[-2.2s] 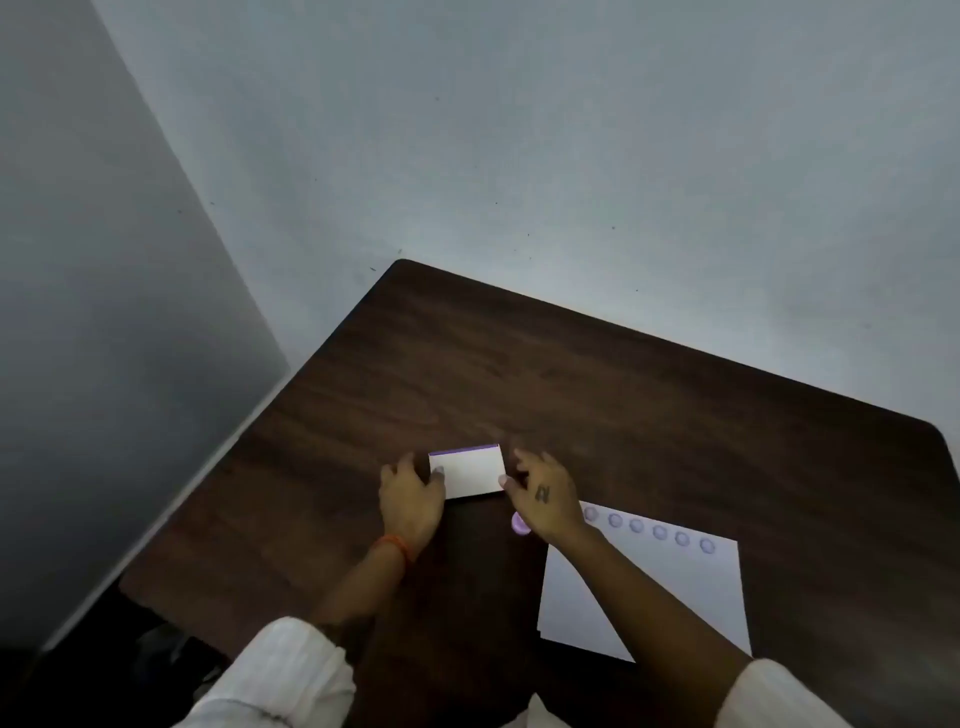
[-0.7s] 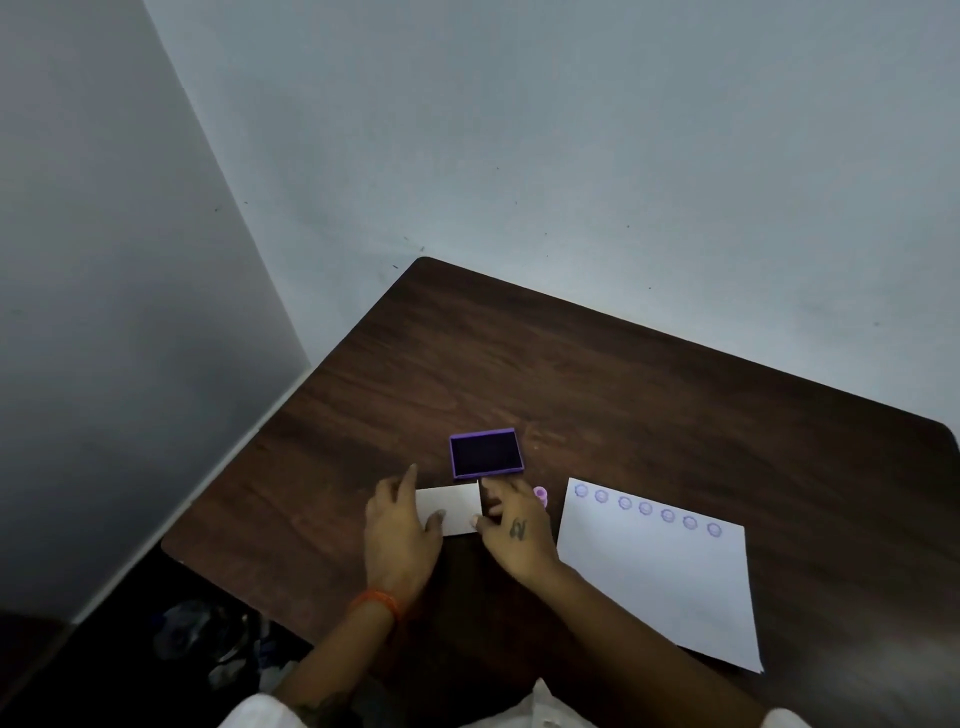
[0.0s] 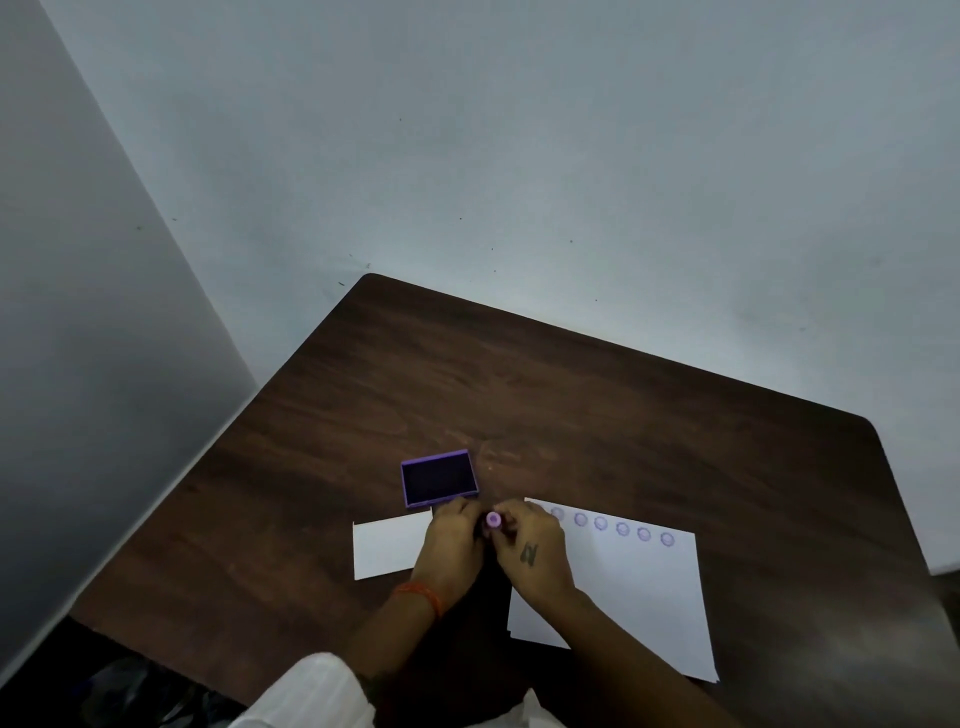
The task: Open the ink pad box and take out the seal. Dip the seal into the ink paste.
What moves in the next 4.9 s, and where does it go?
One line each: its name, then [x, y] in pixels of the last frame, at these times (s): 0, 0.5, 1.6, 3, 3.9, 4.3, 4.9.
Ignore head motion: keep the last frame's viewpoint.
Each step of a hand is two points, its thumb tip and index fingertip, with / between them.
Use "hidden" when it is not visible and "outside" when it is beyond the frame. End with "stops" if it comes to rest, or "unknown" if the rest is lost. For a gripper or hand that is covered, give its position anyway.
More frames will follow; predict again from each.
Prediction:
small pink seal stamp: [494, 519] [506, 509] [535, 493] [417, 483] [416, 473] [416, 472] [430, 476]
left hand: [480, 522]/[490, 510] [500, 520]/[497, 496] [498, 536]/[498, 528] [415, 496]/[400, 448] stops
right hand: [488, 514]/[490, 511] [501, 503]/[500, 499] [541, 506]/[527, 492] [420, 488]/[413, 465] [423, 471]/[409, 452] [419, 462]/[415, 459] [435, 475]/[427, 458]

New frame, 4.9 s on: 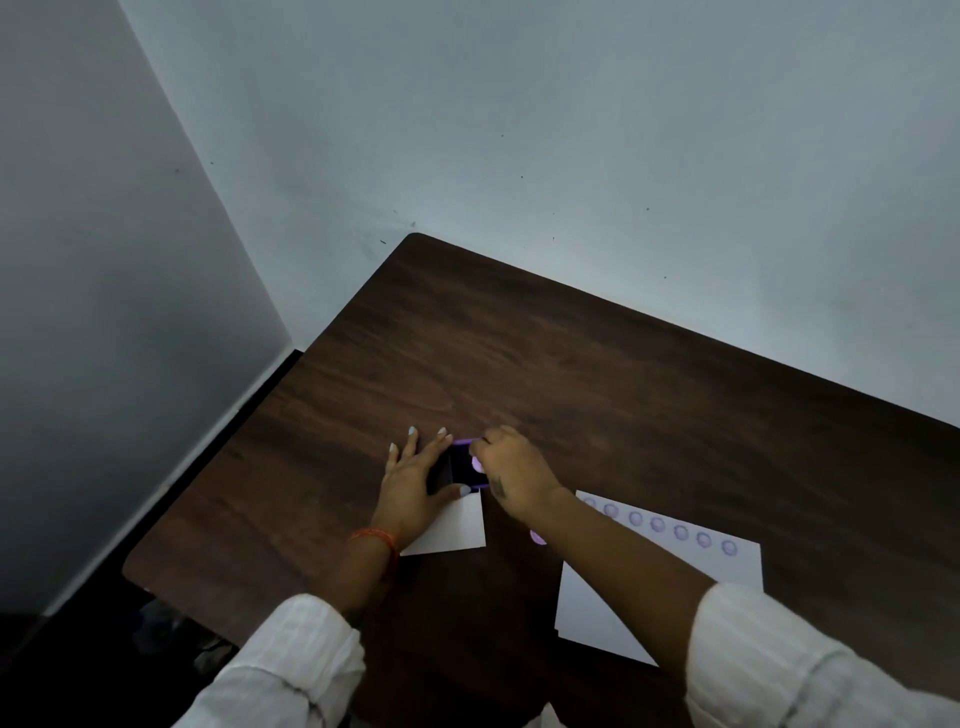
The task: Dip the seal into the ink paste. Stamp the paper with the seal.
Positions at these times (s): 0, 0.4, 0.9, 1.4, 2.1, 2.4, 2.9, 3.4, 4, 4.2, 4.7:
small pink seal stamp: [480, 462] [477, 463] [490, 451] [486, 452] [490, 467] [492, 467] [489, 465] [535, 452] [738, 550] [789, 569] [791, 561]
left hand: [467, 479]/[450, 427] [466, 479]/[450, 427] [466, 479]/[449, 428] [467, 478]/[449, 426] [464, 478]/[447, 425] [465, 478]/[448, 426] [464, 478]/[447, 426] [466, 474]/[442, 418] [609, 507]/[601, 450] [671, 558]/[670, 496] [718, 585]/[717, 514]
right hand: [484, 460]/[475, 441] [486, 464]/[472, 438] [496, 455]/[490, 439] [496, 458]/[481, 430] [495, 467]/[486, 444] [501, 465]/[485, 442] [496, 472]/[484, 444] [536, 458]/[522, 442] [743, 563]/[719, 541] [789, 574]/[769, 558] [784, 555]/[789, 550]

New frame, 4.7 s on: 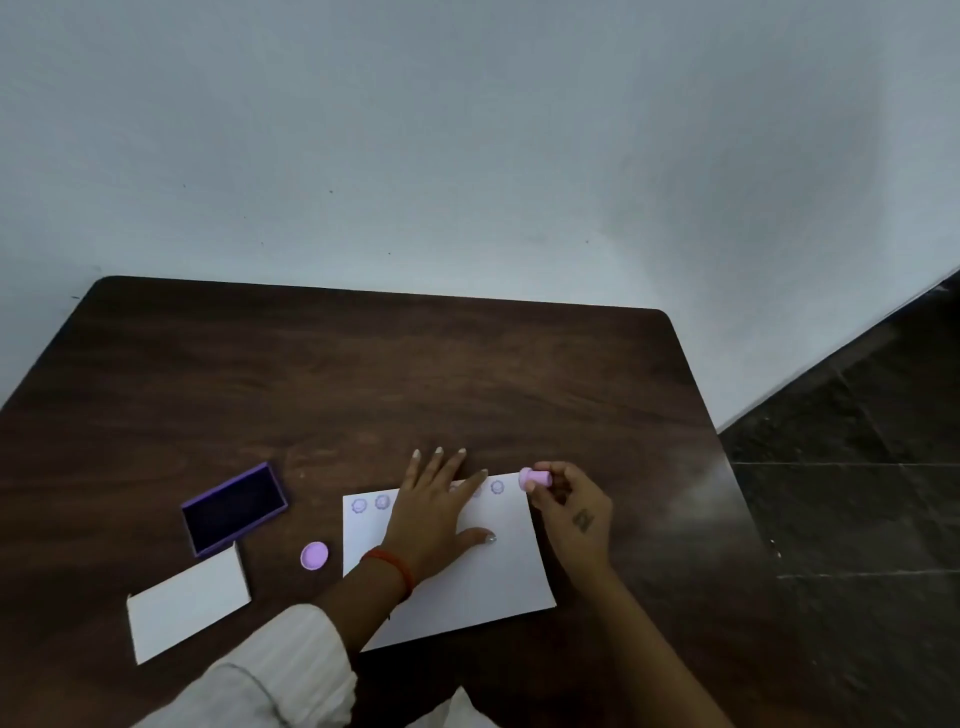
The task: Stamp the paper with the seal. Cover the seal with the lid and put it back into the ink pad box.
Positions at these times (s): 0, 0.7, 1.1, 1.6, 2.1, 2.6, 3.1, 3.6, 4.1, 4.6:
small pink seal stamp: [534, 479] [515, 484] [513, 486] [510, 486] [510, 487] [551, 462] [504, 542] [456, 557] [430, 547] [350, 552]
left hand: [495, 525]/[485, 460] [493, 528]/[482, 465] [491, 529]/[482, 465] [491, 527]/[481, 462] [491, 527]/[481, 463] [490, 522]/[482, 456] [355, 551]/[344, 494] [321, 566]/[313, 533] [329, 550]/[325, 530] [338, 575]/[338, 528]
right hand: [528, 476]/[530, 470] [515, 488]/[513, 468] [505, 494]/[508, 470] [506, 492]/[504, 474] [504, 493]/[502, 475] [541, 467]/[542, 456] [499, 545]/[488, 540] [456, 562]/[444, 556] [431, 550]/[418, 545] [334, 552]/[339, 532]

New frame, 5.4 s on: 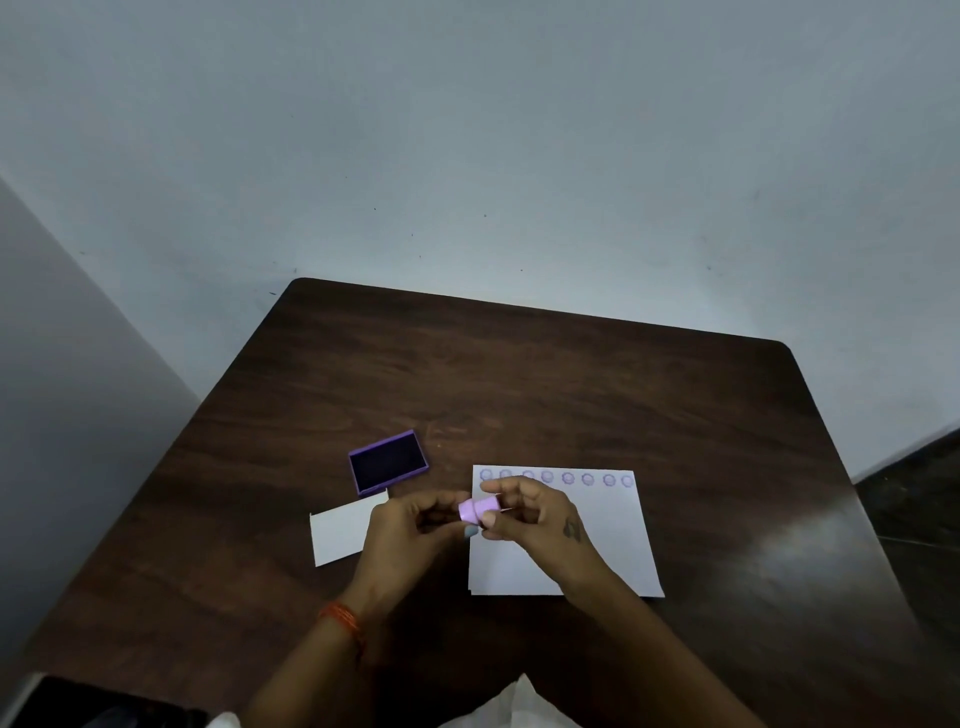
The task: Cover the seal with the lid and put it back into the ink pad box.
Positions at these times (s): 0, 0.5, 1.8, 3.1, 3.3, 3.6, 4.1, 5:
white ink pad lid: [351, 528] [351, 528] [351, 528] [350, 513] [368, 469] [386, 461] stops
small pink seal stamp: [485, 507] [482, 516] [446, 496] hidden hidden hidden hidden hidden
round pink seal cap: [468, 512] [467, 519] [438, 500] [428, 503] stops
left hand: [475, 520]/[477, 500] [479, 525]/[478, 508] [398, 518]/[388, 477] [332, 524]/[315, 511] [346, 483]/[324, 471] [369, 471]/[347, 461] [373, 481]/[359, 468] [357, 482]/[348, 475]
right hand: [477, 503]/[478, 486] [478, 508]/[477, 501] [441, 489]/[443, 496] [369, 514]/[383, 474] [391, 463]/[403, 432] [406, 454]/[418, 429] [407, 462]/[419, 437] [417, 458]/[424, 435]

